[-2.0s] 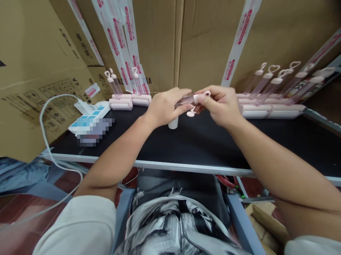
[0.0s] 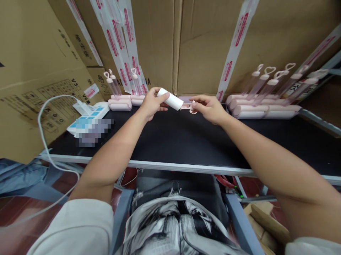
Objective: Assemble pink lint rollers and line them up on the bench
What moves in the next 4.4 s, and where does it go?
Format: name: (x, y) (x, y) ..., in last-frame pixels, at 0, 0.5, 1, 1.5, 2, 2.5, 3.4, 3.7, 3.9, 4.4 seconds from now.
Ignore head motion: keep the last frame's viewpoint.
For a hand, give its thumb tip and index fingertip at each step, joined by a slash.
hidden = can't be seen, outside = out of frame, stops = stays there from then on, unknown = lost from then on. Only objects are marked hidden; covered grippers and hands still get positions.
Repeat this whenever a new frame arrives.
white adhesive roll: (171, 100) (176, 98) (179, 98) (165, 95) (175, 106) (175, 115) stops
round pink end cap: (193, 106) (193, 96) (194, 95) hidden hidden hidden hidden hidden hidden hidden
round pink end cap: (192, 111) (192, 111) (192, 111) (192, 111) hidden hidden (184, 180) (174, 193) (174, 193) hidden
left hand: (170, 94)/(164, 91) (176, 90)/(174, 96) (178, 91)/(175, 96) (177, 98)/(171, 96) (178, 117)/(175, 108) (173, 125)/(173, 116) (174, 125)/(175, 116) unknown
right hand: (189, 105)/(189, 102) (191, 99)/(200, 107) (191, 101)/(191, 106) (184, 115)/(176, 105) (189, 118)/(187, 112) (188, 119)/(190, 118) (189, 106)/(192, 110) (176, 125)/(179, 127) (174, 144)/(174, 149) (175, 185)/(176, 186)

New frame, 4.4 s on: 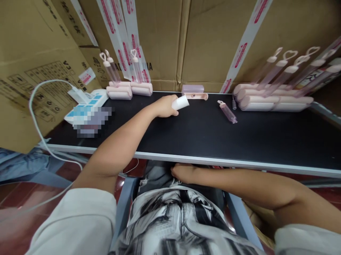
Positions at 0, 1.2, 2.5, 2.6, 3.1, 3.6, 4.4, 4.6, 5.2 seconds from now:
white adhesive roll: (180, 103) (181, 104) (180, 102) (179, 94) (169, 89) (173, 94) (181, 100) (183, 101) (185, 107)
pink roller frame: (196, 96) (196, 96) (195, 96) (197, 98) (188, 108) (187, 116) (191, 114) stops
round pink end cap: hidden (190, 103) (186, 101) (185, 93) hidden hidden hidden hidden hidden
left hand: (177, 115)/(177, 104) (176, 115)/(181, 106) (188, 111)/(181, 105) (190, 101)/(182, 99) (169, 63)/(176, 84) (176, 65)/(185, 89) (191, 76)/(192, 94) (190, 76)/(192, 97) (195, 82)/(193, 103)
right hand: (176, 174)/(177, 175) (189, 109)/(192, 105) (207, 102)/(203, 96) (206, 103)/(203, 100) (201, 102)/(195, 101) (194, 105)/(194, 103) (194, 90)/(203, 102) (195, 83)/(201, 102) (200, 78)/(196, 101)

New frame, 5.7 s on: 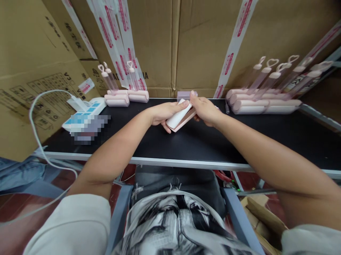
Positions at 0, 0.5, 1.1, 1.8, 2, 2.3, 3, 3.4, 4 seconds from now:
white adhesive roll: (178, 116) (177, 108) (178, 110) (176, 105) (174, 103) (164, 100) (166, 99) (163, 97) (162, 96)
translucent handle with heart loop: hidden hidden (215, 113) (215, 113) (215, 113) (222, 117) (196, 92) (196, 93) (194, 94)
pink roller frame: (184, 120) (179, 117) (186, 110) (182, 106) (175, 111) (172, 100) (174, 97) (172, 95) (170, 94)
left hand: (193, 102)/(188, 114) (186, 117)/(177, 113) (183, 119)/(179, 113) (182, 112)/(175, 108) (182, 107)/(173, 106) (174, 86)/(173, 102) (173, 83)/(175, 97) (176, 95)/(171, 93) (175, 95)/(170, 91)
right hand: (190, 88)/(190, 109) (183, 114)/(187, 114) (179, 109)/(187, 110) (178, 110)/(182, 106) (194, 100)/(197, 95) (212, 114)/(214, 103) (199, 91)/(213, 86) (197, 94)/(212, 87) (198, 100)/(211, 91)

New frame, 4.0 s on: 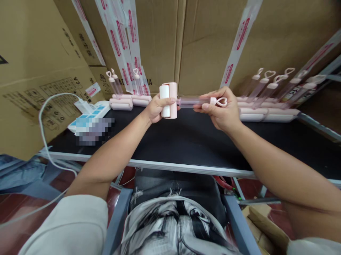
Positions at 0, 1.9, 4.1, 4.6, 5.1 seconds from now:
white adhesive roll: (165, 101) (196, 92) hidden hidden hidden
translucent handle with heart loop: (197, 103) (213, 100) (137, 89) stops
pink roller frame: (173, 100) (203, 95) (144, 103) (146, 101) (140, 102)
pink roller frame with translucent handle: (253, 110) (253, 110) hidden (251, 111) (242, 99)
translucent purple roller cover: (251, 117) (251, 117) (251, 117) (249, 118) (236, 107)
pink heart loop cap: hidden hidden hidden (278, 81) (289, 58)
right hand: (200, 106)/(213, 98) (208, 108)/(210, 107) (238, 83)/(237, 80) (254, 98)/(265, 91) (248, 80)/(255, 81)

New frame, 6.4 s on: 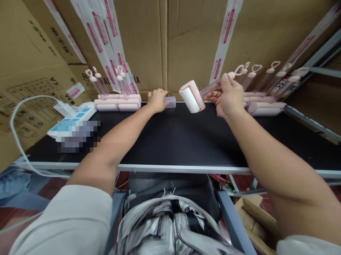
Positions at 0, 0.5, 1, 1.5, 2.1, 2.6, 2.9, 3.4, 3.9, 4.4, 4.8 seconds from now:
pink roller frame with translucent handle: (198, 95) (158, 102) (158, 99) (161, 108) (168, 130) (169, 132) (170, 129) (177, 126) (177, 129) stops
white adhesive roll: (189, 99) (148, 103) (149, 101) (153, 106) (163, 121) (167, 124) (166, 120) (163, 113) (166, 116) stops
pink heart loop cap: (236, 72) (194, 102) (203, 97) (195, 114) hidden hidden hidden hidden hidden hidden hidden
left hand: (169, 106)/(171, 95) (167, 105)/(160, 101) (164, 98)/(158, 98) (165, 106)/(159, 99) (173, 130)/(174, 123) (172, 134)/(176, 126) (174, 129)/(176, 122) (171, 115)/(170, 109) (167, 124)/(171, 112) (168, 126)/(173, 112) (168, 122)/(169, 114)
right hand: (222, 70)/(219, 83) (192, 93)/(187, 101) (190, 98)/(190, 93) (189, 119)/(193, 118) (175, 120)/(178, 112) (179, 125)/(181, 118) (180, 121)/(182, 114) (185, 115)/(184, 114) (178, 116)/(173, 106) (178, 118)/(171, 115) (181, 118)/(174, 113)

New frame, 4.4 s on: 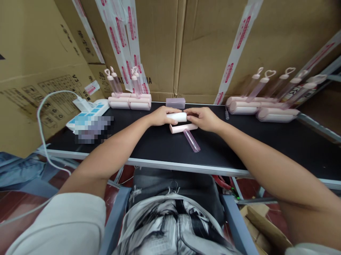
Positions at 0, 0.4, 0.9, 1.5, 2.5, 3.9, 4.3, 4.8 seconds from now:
pink roller frame with translucent handle: (185, 128) (185, 128) (185, 128) (185, 128) (185, 128) (189, 114) (184, 113) (186, 113)
white adhesive roll: (177, 118) (176, 117) (176, 109) (172, 103) (160, 99) (162, 95) stops
left hand: (177, 125)/(182, 113) (177, 121)/(178, 114) (175, 116)/(174, 109) (175, 108)/(170, 107) (162, 106)/(157, 99) (190, 117)/(183, 121) (192, 98)/(190, 108) (192, 110)/(196, 116)
right hand: (187, 118)/(181, 115) (190, 119)/(183, 113) (187, 122)/(185, 114) (188, 121)/(186, 121) (191, 109)/(186, 108) (199, 101)/(201, 106) (189, 117)/(185, 116) (191, 119)/(191, 120)

